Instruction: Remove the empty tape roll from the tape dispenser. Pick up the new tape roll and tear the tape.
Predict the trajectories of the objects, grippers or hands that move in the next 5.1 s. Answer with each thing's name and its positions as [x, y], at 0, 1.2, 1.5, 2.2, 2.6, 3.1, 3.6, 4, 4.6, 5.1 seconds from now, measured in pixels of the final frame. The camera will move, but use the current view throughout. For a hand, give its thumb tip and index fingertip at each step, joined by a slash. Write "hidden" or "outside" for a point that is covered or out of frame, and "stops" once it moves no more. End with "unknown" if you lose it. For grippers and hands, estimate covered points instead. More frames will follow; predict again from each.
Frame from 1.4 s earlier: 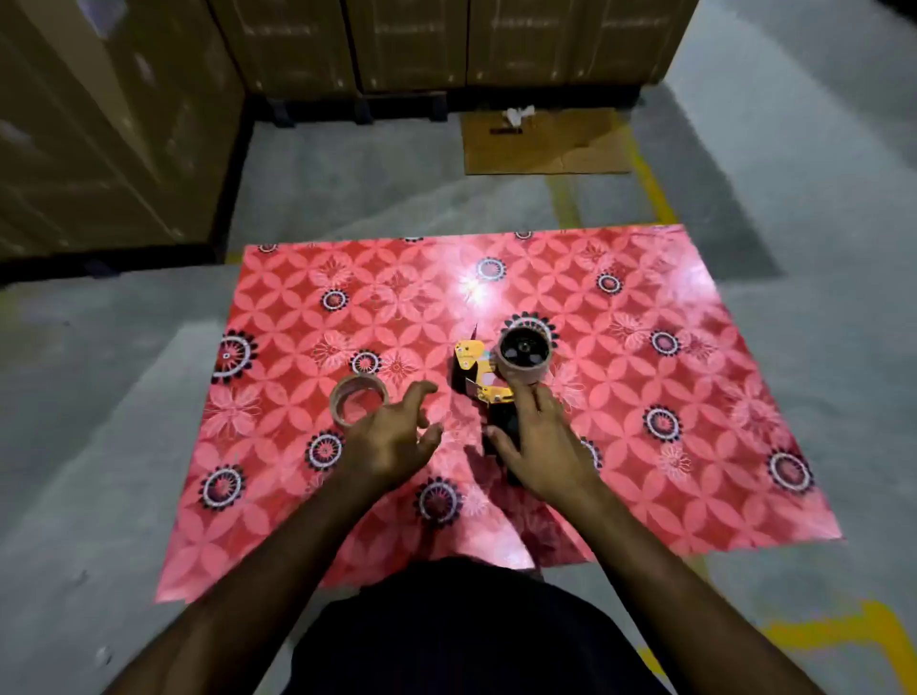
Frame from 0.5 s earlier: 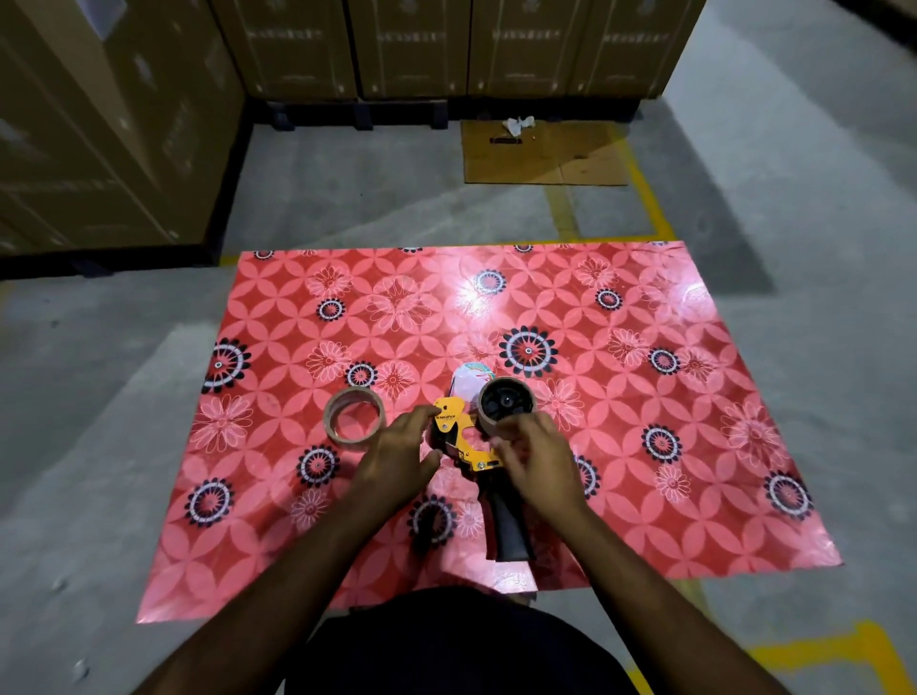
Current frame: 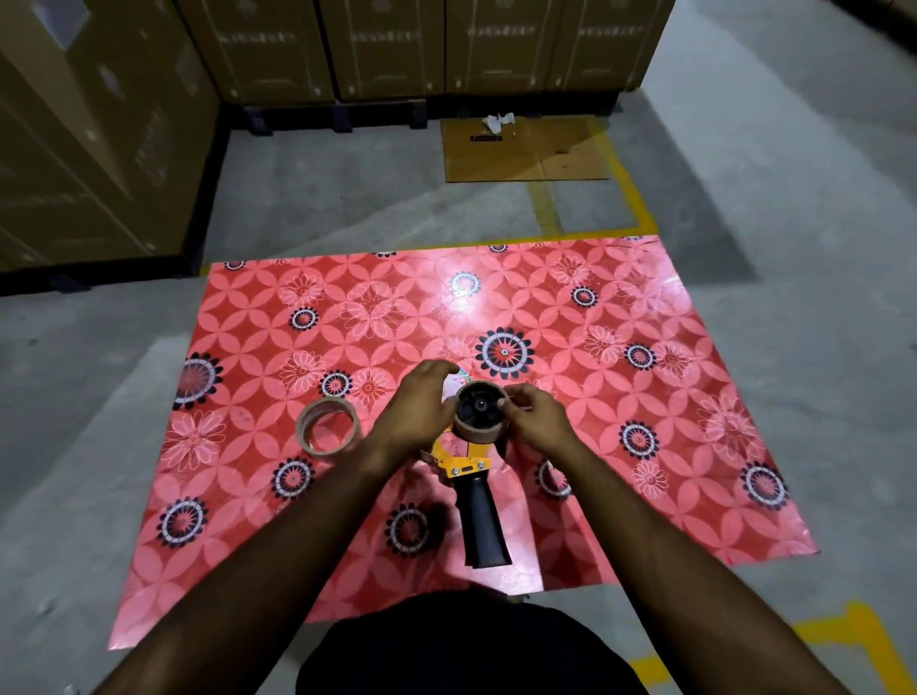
empty brown cardboard tape roll: [480, 410] [480, 407] [480, 407] [484, 378] [573, 391] [596, 404] stops
roll of clear packing tape: [328, 428] [328, 428] [328, 428] [328, 428] [328, 428] [328, 428] [329, 424] [335, 422] [368, 413] [369, 429]
left hand: [453, 398]/[455, 368] [461, 397]/[447, 397] [462, 405]/[451, 402] [457, 377]/[461, 366] [543, 424]/[549, 372] [560, 428]/[555, 384] [359, 447]/[354, 416] [334, 455]/[328, 446] [338, 426]/[318, 379] [374, 460]/[357, 407]
right hand: [500, 403]/[504, 393] [499, 405]/[505, 402] [506, 404]/[514, 396] [481, 397]/[500, 341] [560, 425]/[592, 377] [587, 405]/[596, 385] [401, 438]/[400, 401] [354, 452]/[347, 412] [369, 441]/[366, 415] [378, 445]/[373, 436]

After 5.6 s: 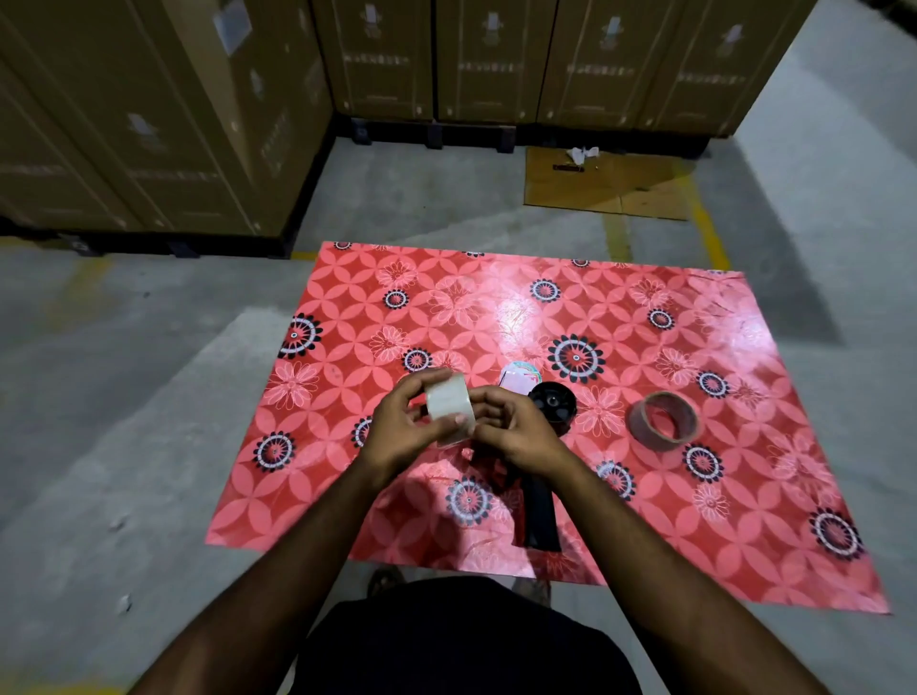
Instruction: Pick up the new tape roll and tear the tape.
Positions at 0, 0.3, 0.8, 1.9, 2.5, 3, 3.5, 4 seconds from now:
roll of clear packing tape: [450, 408] [452, 410] [450, 417] [465, 413] [482, 391] [491, 393] stops
left hand: [466, 419]/[453, 376] [452, 401]/[447, 396] [439, 388]/[435, 395] [428, 373]/[433, 381] [449, 361]/[454, 355] [461, 402]/[440, 394] [451, 397]/[446, 397] [446, 411]/[454, 382]
right hand: [473, 429]/[458, 400] [476, 432]/[464, 404] [456, 425]/[458, 409] [487, 415]/[477, 406] [499, 415]/[486, 395] [508, 412]/[500, 391] [511, 408]/[499, 390] [517, 411]/[505, 398]

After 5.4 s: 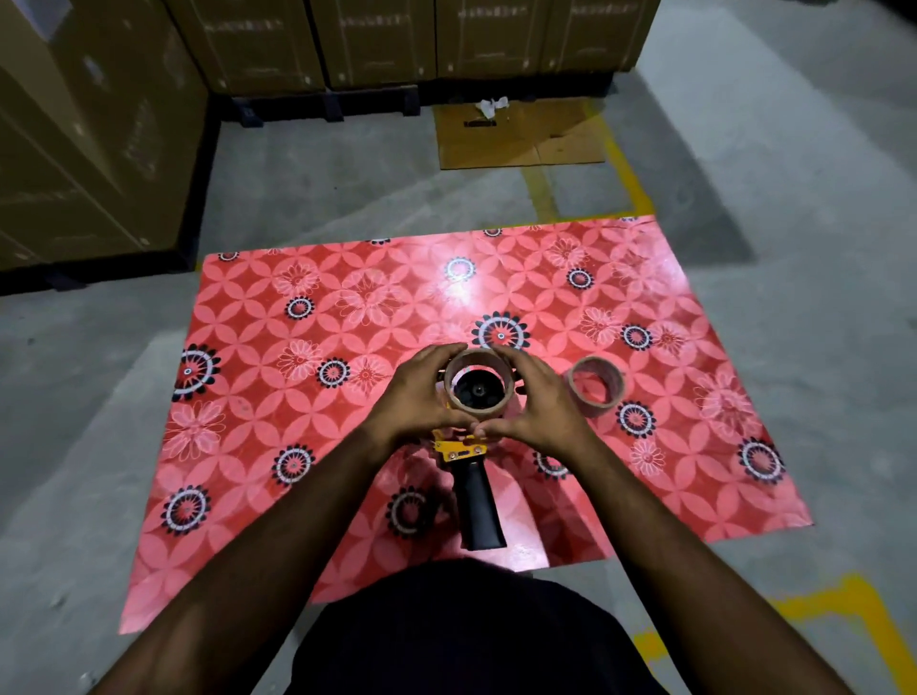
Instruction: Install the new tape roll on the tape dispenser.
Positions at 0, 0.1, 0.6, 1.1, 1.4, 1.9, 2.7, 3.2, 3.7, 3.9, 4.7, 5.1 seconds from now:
left hand: [481, 426]/[466, 351] [488, 427]/[471, 351] [478, 423]/[462, 353] [478, 422]/[468, 358] [473, 421]/[473, 362] [471, 417]/[468, 361] [468, 423]/[469, 361] [469, 427]/[472, 379] [477, 426]/[459, 369] [473, 419]/[463, 371] [401, 424]/[404, 401] [458, 421]/[451, 396]
right hand: [472, 432]/[496, 350] [479, 425]/[501, 351] [478, 417]/[493, 354] [479, 417]/[492, 359] [475, 413]/[489, 366] [473, 415]/[494, 356] [476, 422]/[499, 365] [476, 427]/[496, 371] [480, 420]/[496, 367] [485, 419]/[490, 375] [490, 422]/[493, 397] [472, 425]/[474, 399]

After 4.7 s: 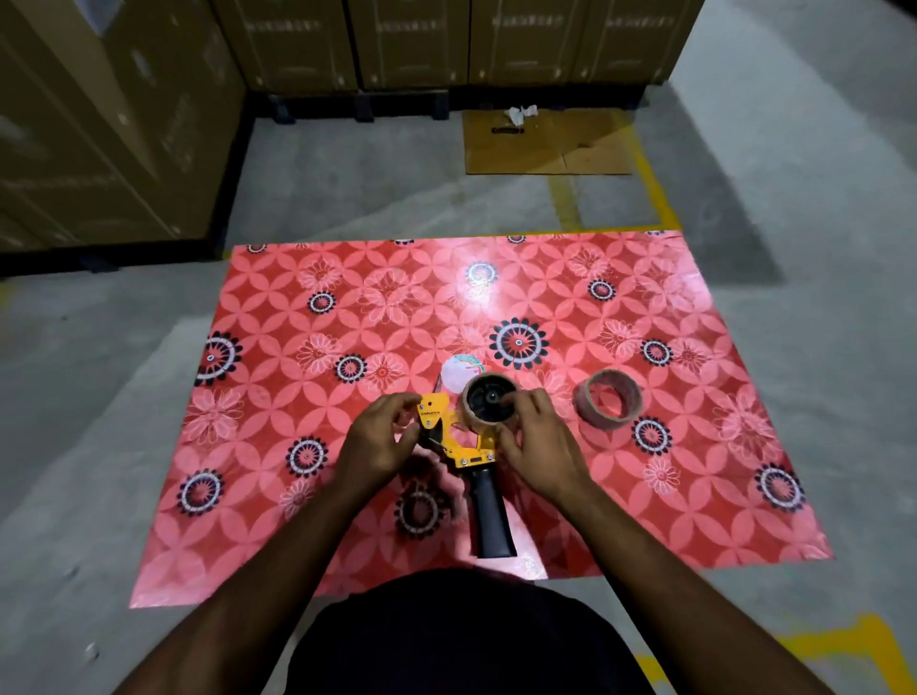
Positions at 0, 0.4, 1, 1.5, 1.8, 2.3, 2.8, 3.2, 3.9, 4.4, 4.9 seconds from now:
left hand: [414, 424]/[418, 401] [470, 425]/[465, 400] [463, 432]/[452, 427] [456, 430]/[448, 431] [454, 430]/[452, 426] [397, 453]/[420, 422] [453, 438]/[452, 417] [469, 430]/[462, 418] [448, 437]/[447, 442] stops
right hand: [502, 428]/[506, 404] [484, 430]/[488, 404] [493, 428]/[491, 398] [486, 427]/[488, 401] [446, 469]/[457, 441] [455, 483]/[434, 462] [510, 436]/[500, 407] [494, 436]/[492, 406] [488, 431]/[478, 408] [475, 423]/[480, 408] [493, 430]/[480, 403]

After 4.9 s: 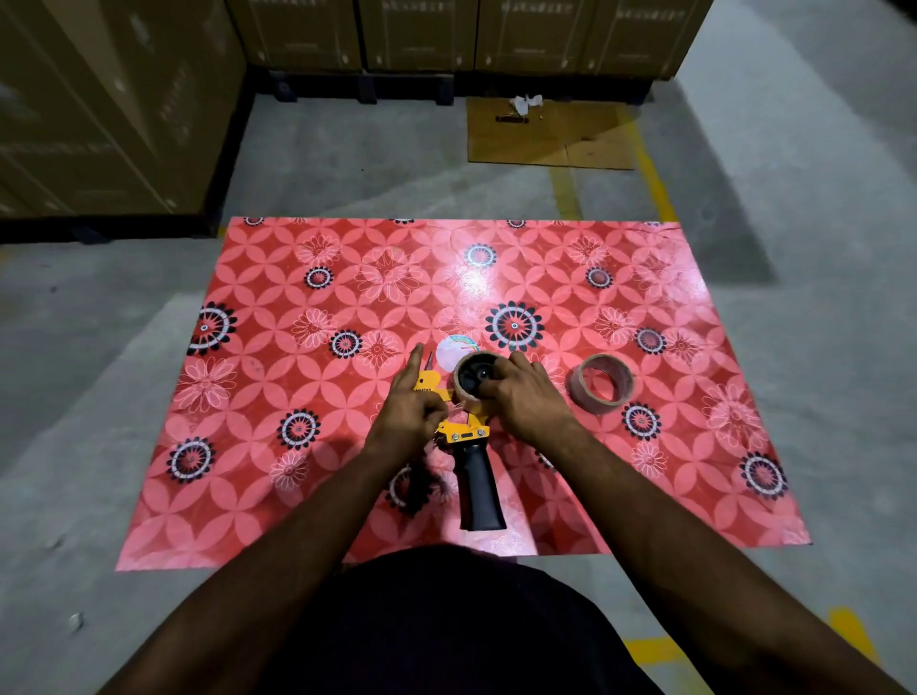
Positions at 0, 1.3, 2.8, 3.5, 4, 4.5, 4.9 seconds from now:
left hand: [438, 411]/[438, 423] [420, 410]/[427, 414] [405, 426]/[403, 425] [399, 425]/[400, 423] [395, 412]/[394, 414] [391, 417]/[387, 419] [389, 418]/[388, 421]
right hand: [487, 408]/[474, 382] [487, 410]/[475, 382] [480, 401]/[477, 377] [489, 395]/[482, 385] [427, 445]/[447, 409] [426, 442]/[451, 418] [421, 435]/[446, 414]

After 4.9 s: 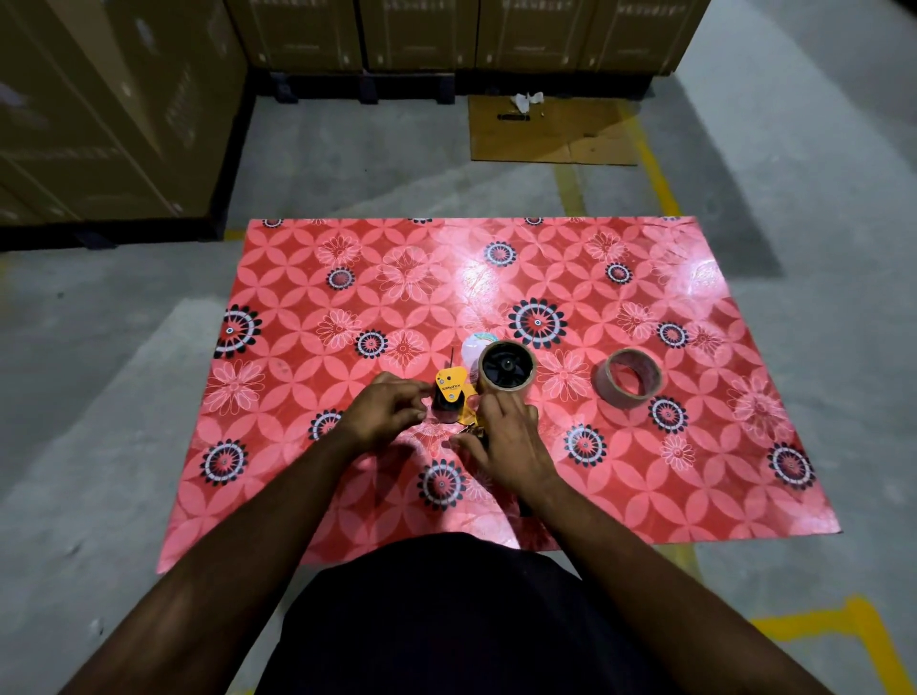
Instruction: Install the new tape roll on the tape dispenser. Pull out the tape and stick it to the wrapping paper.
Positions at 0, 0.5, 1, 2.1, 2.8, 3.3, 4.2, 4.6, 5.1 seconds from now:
yellow and black tape dispenser: [484, 420] [484, 420] [499, 421] [490, 419] [477, 399] [477, 407] [465, 398] [462, 394] [461, 384]
roll of clear packing tape: [506, 368] [505, 366] [504, 369] [499, 363] [499, 333] [494, 338] [447, 321] [439, 319] [435, 309]
left hand: [419, 417]/[419, 419] [423, 419]/[423, 421] [392, 430]/[392, 400] [390, 420]/[397, 415] [373, 428]/[377, 424] [379, 421]/[384, 416] [382, 389]/[414, 404] [395, 407]/[417, 407] [387, 391]/[414, 396]
right hand: [455, 432]/[477, 412] [464, 415]/[478, 405] [492, 439]/[529, 440] [511, 395]/[498, 457] [486, 387]/[479, 430] [486, 395]/[495, 440] [483, 376]/[492, 424] [477, 373]/[490, 423] [476, 365]/[494, 412]

